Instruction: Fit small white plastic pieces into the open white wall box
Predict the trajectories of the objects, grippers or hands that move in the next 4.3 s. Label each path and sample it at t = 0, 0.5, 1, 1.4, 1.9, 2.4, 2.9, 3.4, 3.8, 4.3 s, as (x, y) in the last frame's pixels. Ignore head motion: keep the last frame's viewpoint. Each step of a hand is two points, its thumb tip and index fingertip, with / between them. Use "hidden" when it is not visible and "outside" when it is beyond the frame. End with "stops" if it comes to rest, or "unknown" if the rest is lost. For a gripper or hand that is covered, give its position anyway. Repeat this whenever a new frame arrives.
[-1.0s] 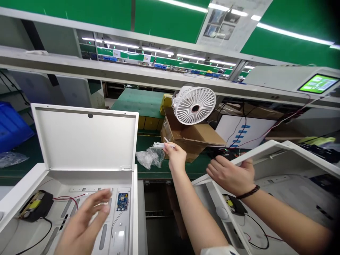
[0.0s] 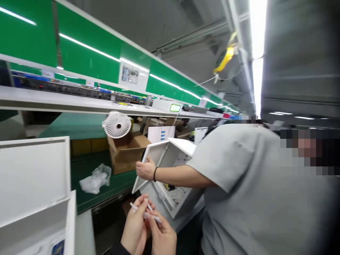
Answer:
bunch of small white plastic pieces: (146, 212) (132, 234) outside outside outside outside outside outside outside outside
right hand: (143, 173)/(138, 175) (146, 167)/(140, 175) (135, 220)/(125, 210) outside outside outside outside outside outside outside

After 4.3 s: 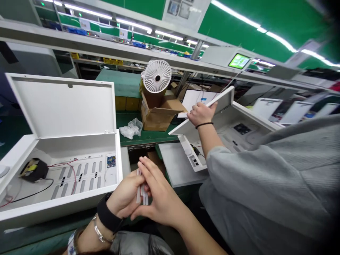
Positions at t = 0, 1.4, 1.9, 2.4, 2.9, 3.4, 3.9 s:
bunch of small white plastic pieces: (142, 193) (92, 171) (80, 183) (66, 197) (50, 211) (98, 204) hidden
white wall box with hinged lid: (63, 157) (63, 157) (63, 157) (63, 157) (63, 157) (63, 157) (80, 131)
left hand: (152, 175)/(148, 178) (103, 163)/(105, 159) unknown
right hand: (134, 222)/(141, 164) (115, 212)/(120, 177) (103, 204)/(113, 186) (102, 200)/(115, 187) (121, 172)/(115, 172) (120, 130)/(122, 123) (110, 124)/(110, 125)

